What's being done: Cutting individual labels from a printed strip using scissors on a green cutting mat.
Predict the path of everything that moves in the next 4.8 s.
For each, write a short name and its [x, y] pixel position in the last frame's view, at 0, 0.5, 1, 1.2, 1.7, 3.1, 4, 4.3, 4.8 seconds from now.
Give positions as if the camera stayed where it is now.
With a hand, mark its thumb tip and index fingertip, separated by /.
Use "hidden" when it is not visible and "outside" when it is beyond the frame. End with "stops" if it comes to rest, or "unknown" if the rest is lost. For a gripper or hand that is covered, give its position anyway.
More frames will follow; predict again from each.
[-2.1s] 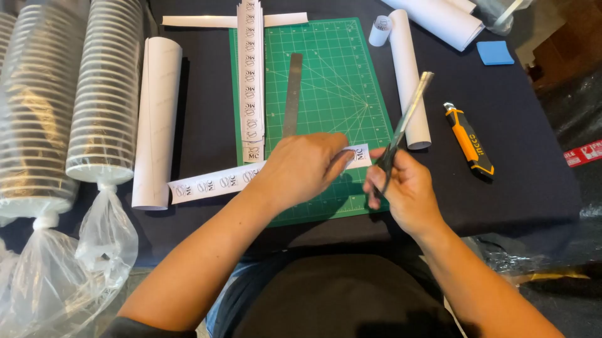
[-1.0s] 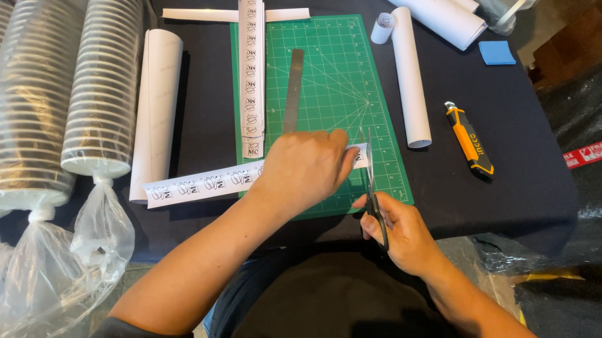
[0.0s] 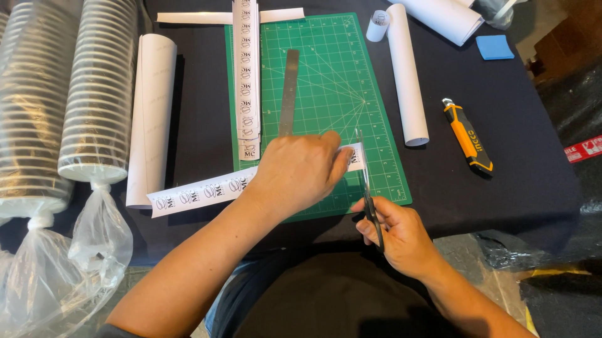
black-handled scissors: [367, 192] [366, 191] [366, 191] [373, 186] [427, 172] [358, 195] stops
printed MC label strip: [252, 180] [253, 181] [253, 181] [253, 181] [273, 183] [255, 179] stops
left hand: [348, 147]/[326, 165] [347, 148]/[326, 165] [348, 149]/[327, 166] [340, 151]/[326, 165] [343, 172]/[345, 168] [338, 157]/[330, 160] [336, 156]/[328, 162] [337, 158]/[332, 163] [340, 156]/[335, 160]
right hand: [356, 222]/[353, 211] [357, 222]/[354, 212] [356, 224]/[356, 215] [363, 215]/[359, 209] [383, 189]/[392, 174] [347, 229]/[344, 223] stops

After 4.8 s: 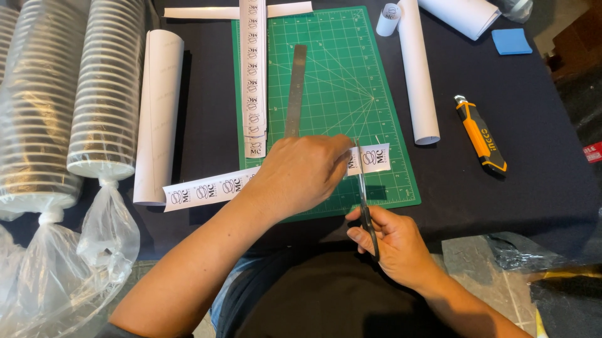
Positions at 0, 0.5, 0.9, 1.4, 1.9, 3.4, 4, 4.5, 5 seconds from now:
black-handled scissors: [363, 195] [362, 194] [373, 188] [409, 142] [411, 141] [361, 199] stops
printed MC label strip: [259, 179] [259, 179] [253, 177] [249, 183] [279, 170] [296, 175] stops
left hand: [347, 155]/[343, 159] [346, 154]/[336, 164] [338, 158]/[328, 167] [335, 185]/[346, 150] [333, 155]/[329, 160] [340, 171]/[342, 161] stops
right hand: [351, 231]/[348, 222] [350, 231]/[349, 222] [358, 221]/[356, 216] [365, 168]/[376, 156] [375, 165]/[382, 159] [348, 236]/[348, 226] stops

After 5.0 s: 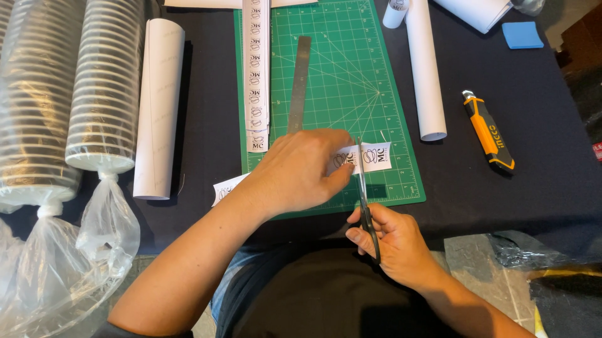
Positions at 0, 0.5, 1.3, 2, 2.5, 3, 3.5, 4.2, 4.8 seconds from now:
black-handled scissors: [363, 195] [363, 195] [362, 193] [414, 159] [399, 165] [362, 200] stops
printed MC label strip: [302, 170] [303, 170] [301, 169] [286, 184] [300, 160] [323, 163] stops
left hand: [347, 167]/[344, 158] [348, 167]/[344, 159] [346, 165]/[336, 166] [332, 193]/[355, 145] [329, 157]/[330, 157] [348, 157]/[343, 166] stops
right hand: [349, 232]/[351, 226] [349, 232]/[352, 225] [348, 231]/[351, 224] [365, 189]/[378, 174] [374, 193]/[372, 188] [345, 235]/[349, 229] stops

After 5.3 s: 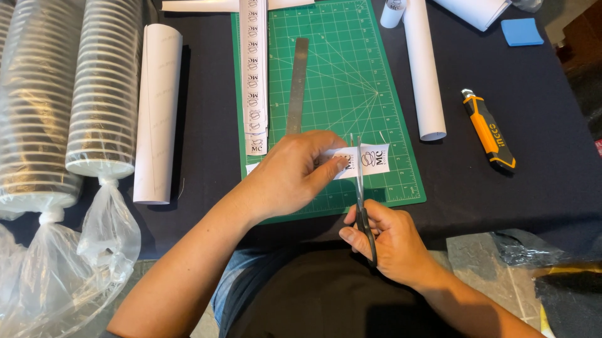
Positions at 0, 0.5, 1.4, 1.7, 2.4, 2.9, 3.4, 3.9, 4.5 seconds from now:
black-handled scissors: [360, 198] [360, 196] [359, 194] [359, 192] [415, 134] [364, 196] [352, 192] stops
small MC label: hidden hidden [372, 157] [355, 150] stops
left hand: [345, 160]/[345, 164] [345, 160]/[346, 164] [344, 159]/[347, 163] [343, 159]/[344, 164] [325, 171]/[332, 162] [332, 152]/[329, 163] [335, 149]/[332, 165] [329, 154]/[337, 152] [328, 156]/[338, 153]
right hand: [342, 233]/[349, 228] [344, 231]/[349, 228] [342, 228]/[349, 229] [341, 226]/[350, 228] [368, 164]/[380, 149] [347, 232]/[351, 227] [335, 229]/[340, 223] [336, 226]/[339, 216] [335, 224]/[338, 217]

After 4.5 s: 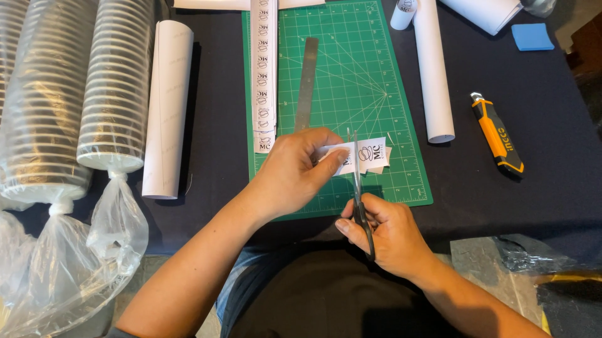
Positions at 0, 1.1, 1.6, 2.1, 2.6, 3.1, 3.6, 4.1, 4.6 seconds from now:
black-handled scissors: [357, 191] [357, 189] [356, 189] [356, 188] [416, 145] [427, 125] [372, 201] [363, 194] [362, 194]
printed MC label strip: [332, 156] [331, 155] [329, 155] [327, 154] [341, 165] [344, 141] [344, 154] [346, 159] [346, 160]
small MC label: hidden [370, 151] [365, 150] [358, 162] stops
left hand: [337, 155]/[347, 153] [336, 154]/[346, 151] [334, 154]/[344, 150] [333, 153]/[342, 151] [345, 165]/[354, 152] [333, 146]/[336, 145] [349, 162]/[341, 157] [349, 170]/[345, 161] [347, 170]/[347, 158]
right hand: [341, 223]/[344, 216] [337, 221]/[344, 220] [337, 220]/[346, 223] [338, 220]/[345, 220] [369, 171]/[376, 160] [390, 153]/[396, 146] [355, 233]/[363, 228] [347, 229]/[354, 226] [345, 227]/[352, 227]

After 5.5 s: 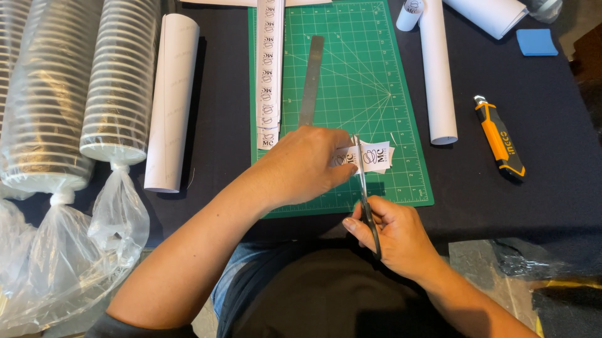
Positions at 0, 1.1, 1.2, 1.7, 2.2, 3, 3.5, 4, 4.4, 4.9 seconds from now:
black-handled scissors: [363, 191] [363, 189] [363, 189] [392, 170] [407, 138] [357, 200] stops
printed MC label strip: [348, 158] [346, 156] [342, 156] [340, 167] [344, 166] [349, 162] stops
small MC label: hidden [374, 153] [371, 152] [363, 143] stops
left hand: [352, 166]/[342, 167] [352, 165]/[332, 171] [351, 165]/[336, 170] [337, 173]/[347, 152] [330, 181]/[335, 165] [349, 173]/[337, 185] stops
right hand: [346, 224]/[355, 226] [347, 221]/[357, 227] [346, 220]/[357, 226] [359, 204]/[362, 187] [367, 168]/[375, 152] [342, 234]/[349, 230] [342, 230]/[351, 230] stops

